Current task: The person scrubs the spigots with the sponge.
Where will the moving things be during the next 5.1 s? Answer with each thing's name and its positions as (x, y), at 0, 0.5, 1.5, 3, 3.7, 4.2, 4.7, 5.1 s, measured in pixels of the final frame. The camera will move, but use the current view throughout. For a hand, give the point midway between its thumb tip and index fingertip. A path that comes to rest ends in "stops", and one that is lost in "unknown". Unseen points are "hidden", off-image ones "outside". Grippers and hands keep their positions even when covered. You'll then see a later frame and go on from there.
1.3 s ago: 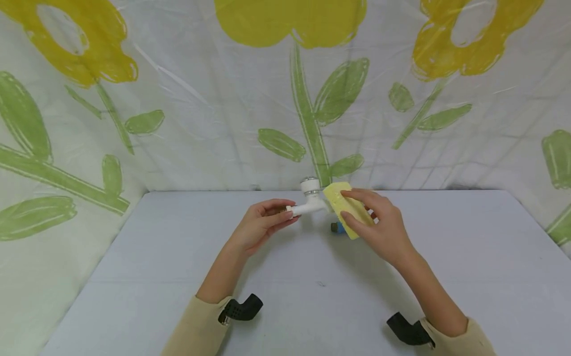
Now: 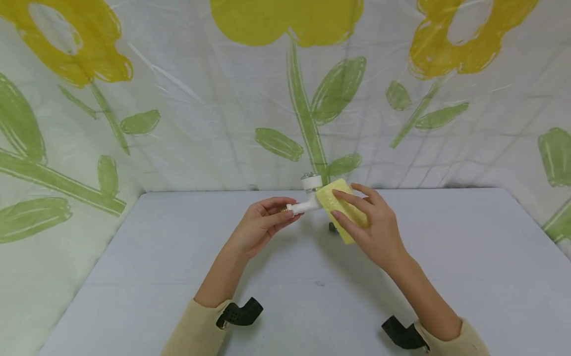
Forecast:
white plastic spigot: (312, 202) (316, 201) (319, 201) (320, 192) (321, 188) stops
yellow sponge: (342, 210) (348, 209) (353, 208) (339, 209) (335, 212) (333, 215) stops
left hand: (291, 208) (294, 208) (298, 208) (305, 212) stops
right hand: (332, 204) (336, 201) (340, 202) (328, 212) (324, 214) (321, 216) stops

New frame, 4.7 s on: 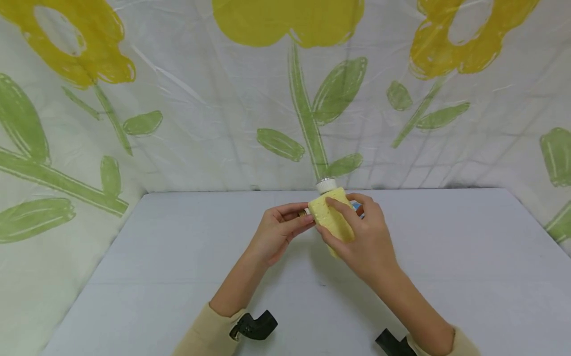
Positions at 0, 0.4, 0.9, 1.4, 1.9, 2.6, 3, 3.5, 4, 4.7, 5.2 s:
white plastic spigot: (326, 188) (326, 188) (318, 201) (314, 209) (312, 211) (320, 218) (321, 220) (322, 221) (323, 225) (320, 226) (315, 227)
yellow sponge: (333, 218) (333, 218) (339, 218) (335, 225) (334, 225) (343, 217) (345, 217) (351, 212) (355, 208) (355, 211) (345, 215)
left hand: (308, 213) (309, 212) (305, 206) (312, 212) (312, 209) (317, 222) (318, 224) stops
right hand: (320, 216) (321, 217) (332, 203) (329, 207) (331, 205) (339, 199) (340, 199) (349, 197) (355, 192) (352, 193) (339, 200)

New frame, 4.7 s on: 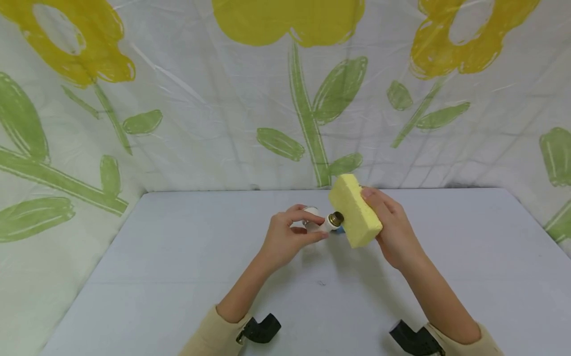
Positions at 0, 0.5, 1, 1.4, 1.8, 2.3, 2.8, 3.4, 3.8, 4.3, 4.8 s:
white plastic spigot: (320, 225) (315, 226) (313, 224) (313, 224) (314, 224) (313, 219) (315, 222) (310, 216) (309, 216) stops
yellow sponge: (355, 211) (345, 215) (348, 214) (349, 214) (351, 212) (353, 210) (357, 209) (356, 210) (352, 211) (345, 213) (339, 214)
left hand: (323, 229) (321, 227) (319, 224) (320, 225) (321, 222) (308, 206) (305, 204) (298, 199) stops
right hand: (352, 193) (339, 199) (341, 199) (342, 199) (344, 197) (347, 194) (352, 192) (349, 197) (344, 203) (336, 208) (329, 213)

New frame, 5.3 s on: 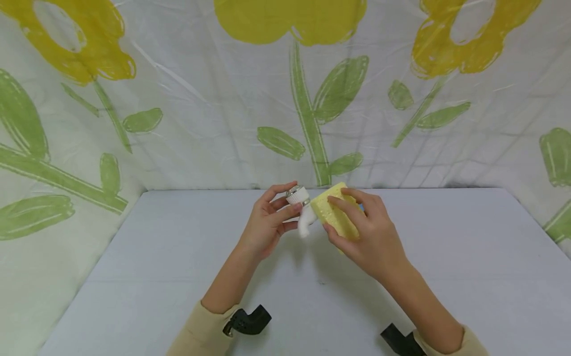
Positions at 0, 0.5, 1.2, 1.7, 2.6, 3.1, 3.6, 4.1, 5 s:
yellow sponge: (336, 215) (336, 215) (332, 216) (334, 216) (336, 217) (334, 219) (333, 223) (332, 224) (332, 230)

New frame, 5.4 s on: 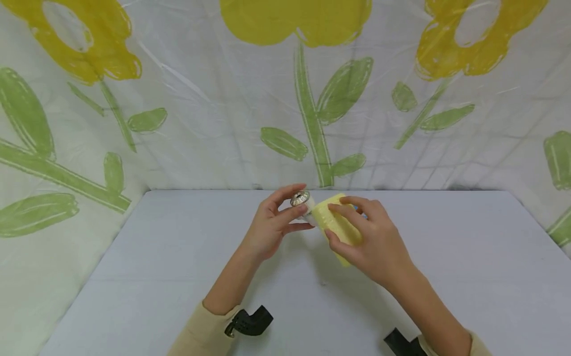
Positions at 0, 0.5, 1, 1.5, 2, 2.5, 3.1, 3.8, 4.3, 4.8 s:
white plastic spigot: (306, 209) (307, 207) (308, 208) (309, 209) (307, 210) (311, 214) (316, 217) (317, 212) (322, 217) (322, 217)
yellow sponge: (337, 227) (336, 230) (338, 232) (338, 233) (340, 231) (343, 222) (345, 214) (342, 218) (347, 214) (348, 214)
right hand: (327, 223) (327, 226) (328, 229) (327, 231) (329, 228) (333, 213) (344, 204) (336, 206) (339, 202) (340, 202)

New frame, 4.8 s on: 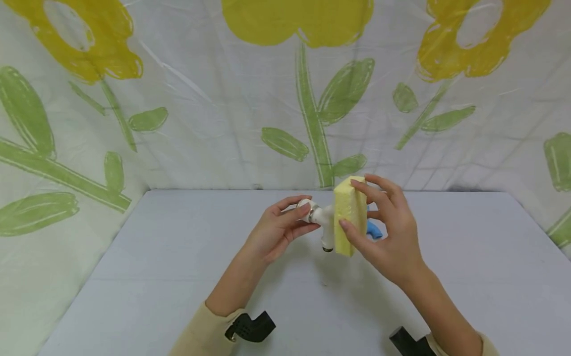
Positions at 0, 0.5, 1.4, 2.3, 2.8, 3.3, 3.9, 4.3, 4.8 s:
white plastic spigot: (323, 218) (313, 205) (308, 200) (308, 200) (307, 199) (311, 201) (307, 198) (308, 199) (301, 196)
yellow sponge: (349, 215) (340, 222) (331, 226) (331, 227) (332, 235) (333, 230) (336, 245) (336, 240) (337, 254)
left hand: (306, 203) (293, 193) (293, 193) (294, 194) (289, 191) (295, 193) (286, 189) (289, 191) (280, 188)
right hand: (342, 203) (332, 212) (324, 217) (323, 218) (325, 232) (327, 222) (326, 238) (325, 236) (328, 248)

